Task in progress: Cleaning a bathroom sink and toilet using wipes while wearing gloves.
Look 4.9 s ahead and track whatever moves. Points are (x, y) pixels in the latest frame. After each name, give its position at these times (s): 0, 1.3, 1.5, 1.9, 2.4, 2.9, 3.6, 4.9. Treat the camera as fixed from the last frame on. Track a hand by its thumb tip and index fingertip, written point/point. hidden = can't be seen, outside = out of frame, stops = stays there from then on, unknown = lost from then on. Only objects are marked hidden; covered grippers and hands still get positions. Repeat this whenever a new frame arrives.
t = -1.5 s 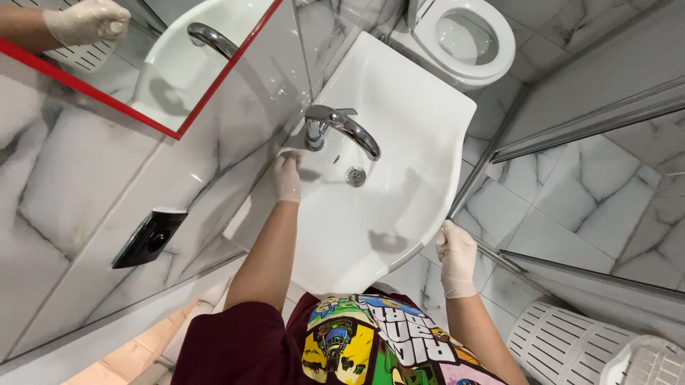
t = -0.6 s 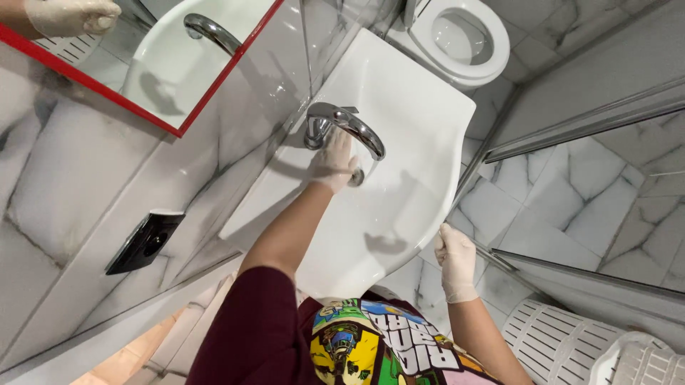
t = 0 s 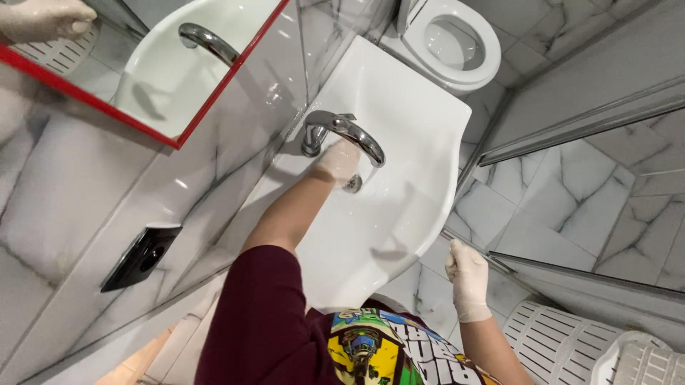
white wet wipe: hidden (360, 179) (364, 176) (351, 183) (354, 226) (355, 220) hidden hidden
left hand: (350, 163)/(349, 157) (349, 170)/(350, 176) (355, 165)/(360, 168) (338, 180)/(345, 178) (354, 205)/(361, 208) (363, 207)/(360, 211) (382, 174)/(371, 188) (341, 212)/(346, 208)
right hand: (455, 242)/(453, 264) (377, 163)/(372, 156) (360, 142)/(361, 119) (354, 145)/(353, 129) (358, 228)/(359, 219) (360, 254)/(372, 238) (372, 273)/(376, 265) (374, 202)/(360, 212)

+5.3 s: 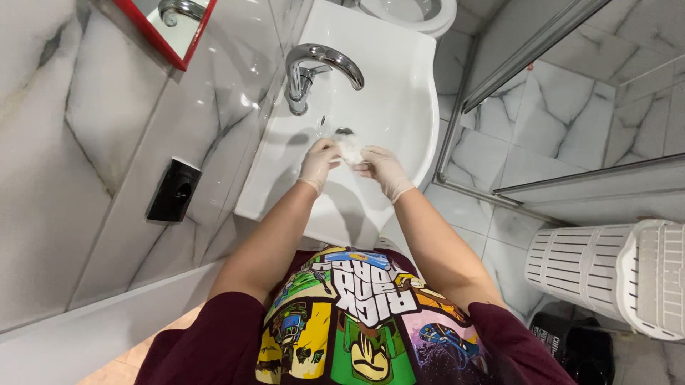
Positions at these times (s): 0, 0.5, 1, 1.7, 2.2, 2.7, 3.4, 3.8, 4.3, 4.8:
white wet wipe: (348, 150) (359, 138) (363, 165) (358, 127) (355, 95) (312, 69) (307, 119) (279, 117) (285, 126) (288, 145)
small torn scrap of wipe: hidden hidden hidden (389, 144) (394, 143) (405, 150) (413, 164) (407, 167) (412, 180) (404, 198)
left hand: (339, 149)/(338, 150) (325, 143)/(325, 141) (359, 161)/(359, 146) (367, 99)/(367, 89) (354, 77)/(354, 73) (307, 68)/(301, 46) (297, 118)/(288, 109) (304, 116)/(287, 110) (306, 141)/(304, 128) (292, 157)/(276, 144)
right hand: (361, 152)/(354, 150) (391, 138)/(392, 136) (372, 150)/(370, 145) (395, 138)/(392, 133) (401, 140)/(399, 136) (410, 145)/(406, 142) (416, 156)/(414, 154) (412, 161)/(409, 158) (418, 171)/(415, 169) (409, 189)/(407, 187)

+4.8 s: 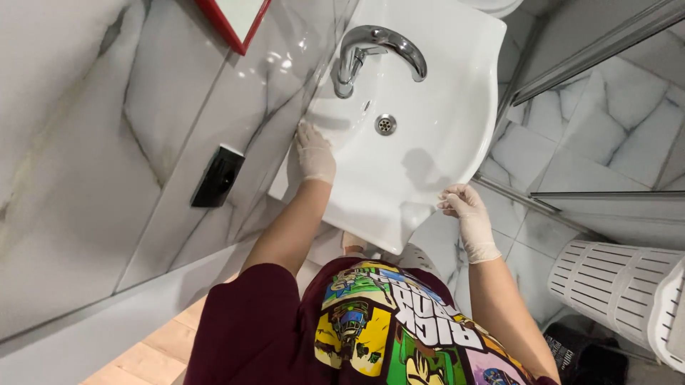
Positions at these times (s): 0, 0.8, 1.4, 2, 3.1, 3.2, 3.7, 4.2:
white wet wipe: (324, 128) (317, 186) (320, 225) (375, 244) hidden hidden hidden (504, 59)
small torn scrap of wipe: (442, 202) (475, 239) (492, 269) (490, 269) (538, 283) (542, 282) (541, 250) (541, 169)
left hand: (327, 141)/(311, 126) (337, 205)/(331, 193) (325, 225)/(320, 219) (376, 245)/(369, 237) (448, 206)/(448, 189) (457, 197)/(458, 181) (501, 138)/(497, 118) (514, 75)/(518, 38)
right hand: (449, 194)/(447, 191) (487, 239)/(482, 237) (501, 265)/(496, 261) (499, 265)/(493, 261) (546, 284)/(540, 279) (551, 283)/(544, 279) (551, 250)/(544, 246) (549, 171)/(544, 169)

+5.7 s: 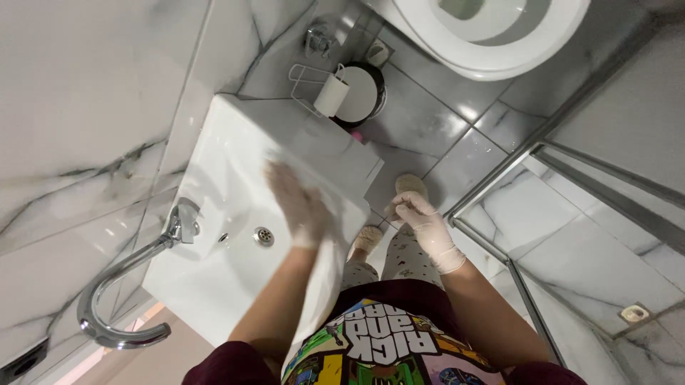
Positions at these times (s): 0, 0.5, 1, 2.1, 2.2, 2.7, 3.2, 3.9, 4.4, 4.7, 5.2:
white wet wipe: hidden (244, 122) (244, 189) (353, 219) hidden hidden hidden (322, 267) hidden hidden hidden
small torn scrap of wipe: hidden hidden hidden (379, 228) (376, 233) (371, 300) (348, 376) outside outside outside outside
left hand: (306, 185)/(278, 160) (258, 120)/(215, 103) (228, 178)/(192, 190) (351, 248)/(341, 213) (326, 216)/(307, 182) (293, 215)/(268, 200) (276, 350)/(282, 325) (335, 286)/(342, 275) (266, 371)/(277, 366) (211, 361)/(223, 355) (223, 292)/(216, 267)
right hand: (400, 207)/(392, 202) (399, 203)/(391, 196) (399, 210)/(391, 209) (388, 223)/(380, 220) (385, 230)/(377, 227) (381, 295)/(376, 293) (357, 380)/(353, 375) outside outside outside outside

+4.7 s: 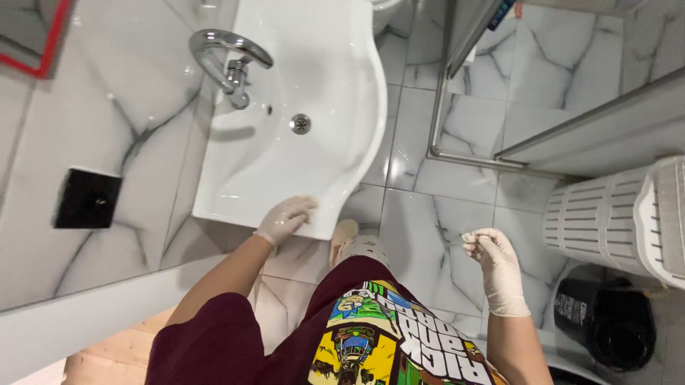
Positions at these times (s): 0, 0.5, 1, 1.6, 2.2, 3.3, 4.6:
small torn scrap of wipe: (468, 237) (381, 208) (359, 170) (332, 137) (305, 124) hidden hidden
left hand: (304, 216)/(314, 206) (284, 173)/(269, 157) (308, 106)/(292, 93) (304, 144)/(313, 139) (295, 121)/(300, 116) (290, 104)/(298, 120) (267, 130)/(296, 136)
right hand: (481, 238)/(476, 234) (392, 205)/(388, 203) (366, 167)/(362, 167) (341, 133)/(337, 133) (303, 129)/(304, 124) (315, 129)/(315, 123) (265, 125)/(272, 130)

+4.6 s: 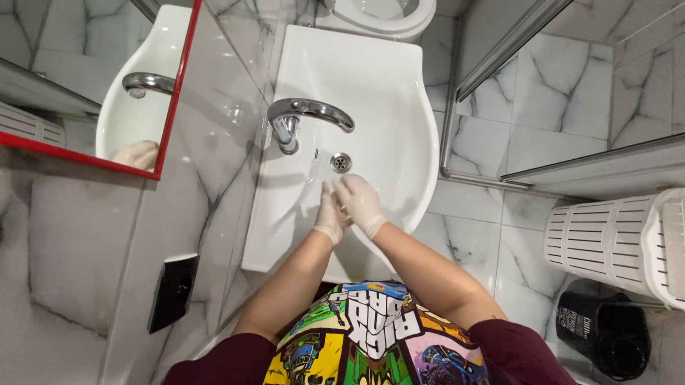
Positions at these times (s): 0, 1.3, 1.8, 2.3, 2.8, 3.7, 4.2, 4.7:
white wet wipe: hidden hidden (391, 204) (420, 220) (519, 231) (534, 130) (529, 18) outside
left hand: (324, 182)/(348, 185) (354, 157)/(363, 170) (381, 205)/(375, 172) (414, 217)/(415, 210) (498, 207)/(494, 213) (521, 117)/(518, 108) (540, 13)/outside outside
right hand: (334, 185)/(337, 187) (389, 218)/(392, 199) (397, 210)/(399, 198) (438, 226)/(432, 211) (537, 249)/(533, 232) (556, 124)/(537, 127) (536, 14)/(517, 20) outside

